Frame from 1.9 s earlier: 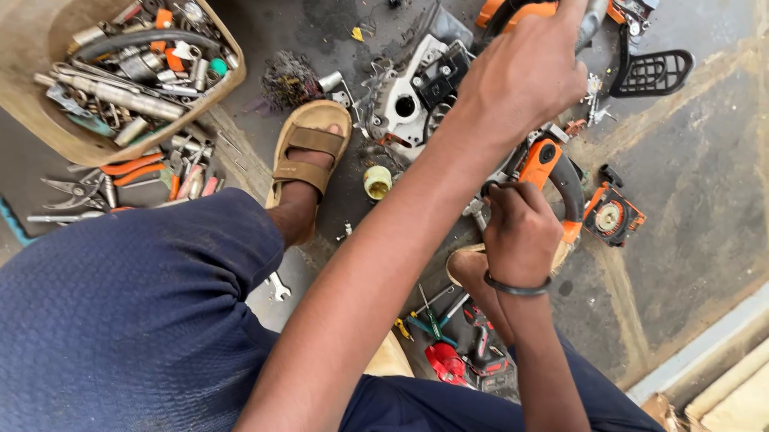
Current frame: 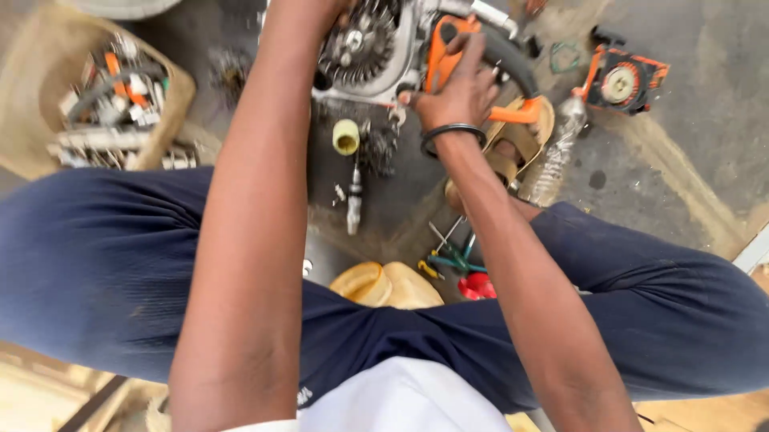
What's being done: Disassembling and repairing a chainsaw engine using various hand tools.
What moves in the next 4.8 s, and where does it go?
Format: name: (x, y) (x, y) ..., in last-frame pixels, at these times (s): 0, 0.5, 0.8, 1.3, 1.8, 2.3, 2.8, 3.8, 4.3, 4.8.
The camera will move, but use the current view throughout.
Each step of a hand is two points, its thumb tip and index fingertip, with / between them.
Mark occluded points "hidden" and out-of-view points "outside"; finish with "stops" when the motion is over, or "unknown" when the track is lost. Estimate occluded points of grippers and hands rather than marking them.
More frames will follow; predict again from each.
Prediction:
orange and grey chainsaw body: (402, 48) (432, 36) (439, 41) (432, 30) (425, 31) (419, 32) (413, 34) (408, 37) (402, 34) (423, 36)
green-handled flat screwdriver: (454, 252) (454, 252) (454, 252) (454, 252) (442, 242) (463, 102) (439, 91) (437, 116) (440, 116) (442, 83)
right hand: (404, 94)/(476, 39) (417, 80)/(483, 41) (425, 77)/(484, 39) (465, 154)/(485, 158) (449, 255)/(454, 251) (467, 124)/(461, 83) (450, 117)/(440, 82) (436, 140)/(422, 86) (432, 136)/(423, 90) (461, 114)/(448, 84)

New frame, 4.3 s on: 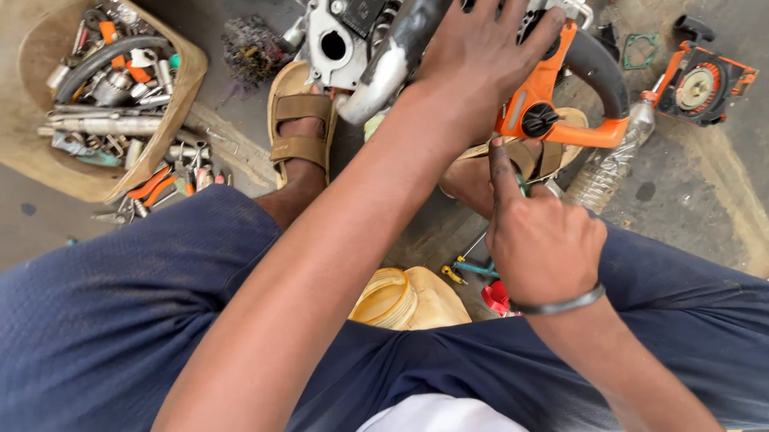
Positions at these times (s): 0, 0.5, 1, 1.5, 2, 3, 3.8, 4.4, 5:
orange and grey chainsaw body: (469, 60) (494, 59) (489, 51) (493, 44) (517, 58) (495, 151) (496, 164) (524, 84) (450, 90)
green-handled flat screwdriver: (518, 178) (538, 153) (530, 139) (626, 113) (715, 90) (615, 176) hidden hidden hidden
left hand: (487, 103)/(559, 0) (496, 89)/(574, 2) (484, 79)/outside (495, 58)/outside outside (544, 21)/(455, 18) outside/(380, 65) (457, 75)/(425, 96) (307, 237)/(343, 207)
right hand: (505, 200)/(497, 142) (551, 188)/(536, 146) (552, 169)/(535, 132) (535, 165)/(554, 155) (671, 105)/(700, 109) (566, 205)/(566, 179) (578, 268)/(603, 219) (582, 175)/(614, 155) (568, 173)/(586, 158)

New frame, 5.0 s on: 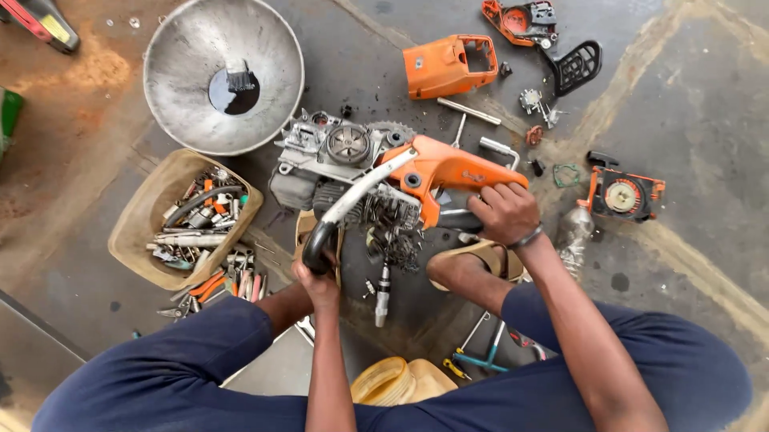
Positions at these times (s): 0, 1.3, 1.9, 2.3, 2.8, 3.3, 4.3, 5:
orange and grey chainsaw body: (384, 170) (382, 167) (379, 165) (385, 170) (379, 165) (375, 154) (356, 155) (356, 155)
left hand: (298, 269)/(329, 256) (347, 239)/(332, 250) (350, 223)/(327, 214) (344, 389)/(338, 358) (304, 328)/(305, 319) (316, 309)/(305, 287) (355, 333)/(354, 321) (449, 240)/(447, 235)
right hand: (471, 215)/(477, 204) (474, 201)/(478, 188) (478, 197)/(477, 181) (486, 200)/(485, 186) (473, 216)/(488, 182) (461, 220)/(487, 184) unknown

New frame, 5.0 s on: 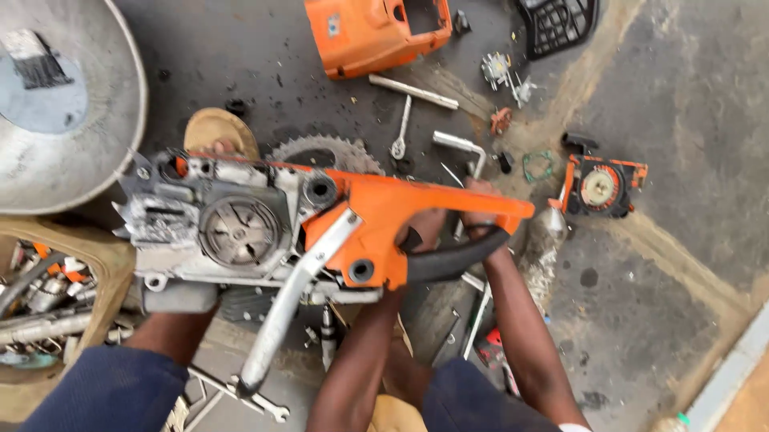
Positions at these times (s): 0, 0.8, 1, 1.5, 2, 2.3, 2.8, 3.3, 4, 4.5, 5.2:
green-handled flat screwdriver: hidden (473, 299) (467, 304) (475, 296) (451, 297) (437, 297) hidden hidden (464, 301) (492, 315) (607, 340)
small metal coil spring: hidden (443, 290) (440, 294) hidden hidden hidden hidden hidden (419, 316) (415, 345) (77, 322)
left hand: (428, 265)/(423, 256) (445, 299)/(437, 285) (444, 304)/(438, 286) (396, 292)/(386, 284) (388, 294)/(374, 288) (389, 296)/(375, 284) (401, 303)/(392, 291) (403, 304)/(392, 289) (435, 321)/(426, 301) (436, 344)/(424, 318) (86, 361)/(57, 302)
right hand: (460, 193)/(468, 191) (450, 301)/(455, 289) (448, 306)/(453, 292) (451, 295)/(458, 287) (404, 297)/(411, 288) (414, 298)/(418, 298) (404, 301)/(408, 284) (412, 296)/(417, 284) (459, 309)/(462, 294) (489, 341)/(494, 299) unknown

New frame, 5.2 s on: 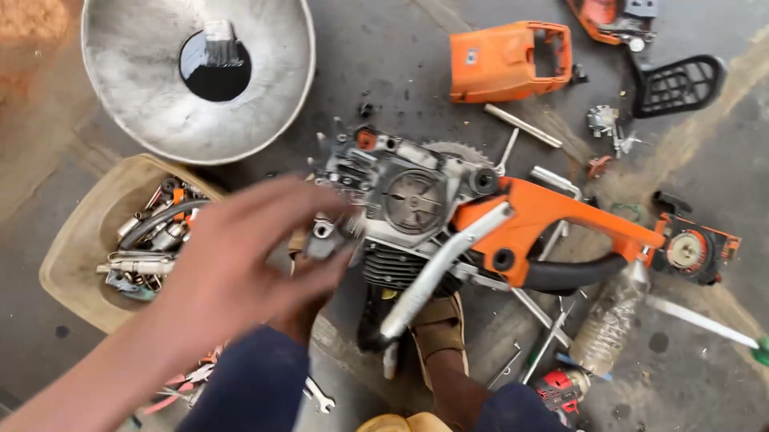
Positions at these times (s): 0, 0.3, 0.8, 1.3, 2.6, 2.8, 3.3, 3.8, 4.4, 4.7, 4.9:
green-handled flat screwdriver: (660, 372) (700, 391) hidden hidden hidden hidden hidden hidden hidden hidden hidden
knurled steel impact driver: (390, 358) (390, 358) (390, 358) hidden hidden (424, 155) (424, 181) (334, 22) (333, 20) (341, 31) (336, 41)
small metal coil spring: (351, 224) (345, 147) (271, 206) (265, 220) (334, 188) (340, 193) (336, 157) (355, 134) stops
left hand: (341, 259)/(350, 204) (351, 170)/(357, 124) (275, 214)/(257, 177) (274, 229)/(252, 195) (348, 216)/(320, 144) (348, 215)/(333, 150) (345, 183)/(334, 119) (354, 152)/(360, 89) (353, 153)/(361, 104) stops

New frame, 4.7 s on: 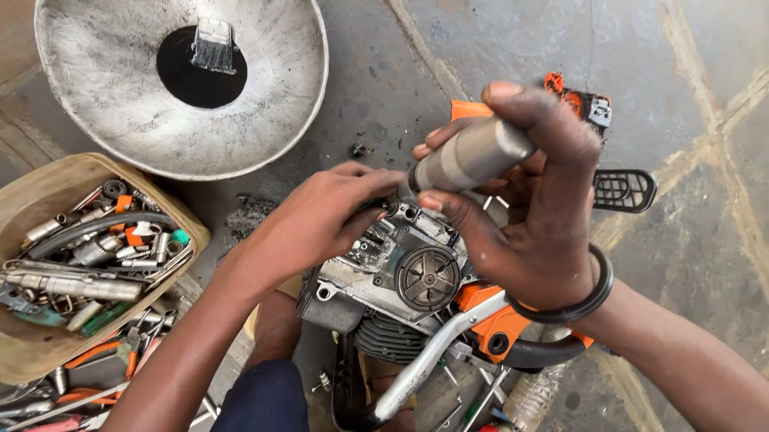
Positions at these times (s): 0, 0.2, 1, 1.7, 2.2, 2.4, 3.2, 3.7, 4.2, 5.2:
knurled steel impact driver: (469, 158) (461, 171) (460, 182) (463, 184) (466, 204) (457, 196) (443, 197) (435, 192) (438, 194) (443, 188)
left hand: (379, 221)/(405, 176) (381, 219)/(404, 178) (390, 217)/(400, 186) (389, 213)/(400, 185) (388, 216)/(402, 185) (389, 215)/(400, 183) (392, 217)/(402, 178) (393, 216)/(403, 179) (392, 211)/(405, 174) (397, 216)/(403, 171)
right hand: (426, 196)/(503, 101) (421, 208)/(492, 117) (412, 207)/(490, 142) (424, 209)/(495, 140) (424, 232)/(462, 167) (421, 218)/(445, 149) (400, 233)/(423, 133) (412, 213)/(428, 138) (402, 206)/(433, 155) (400, 207)/(420, 124)

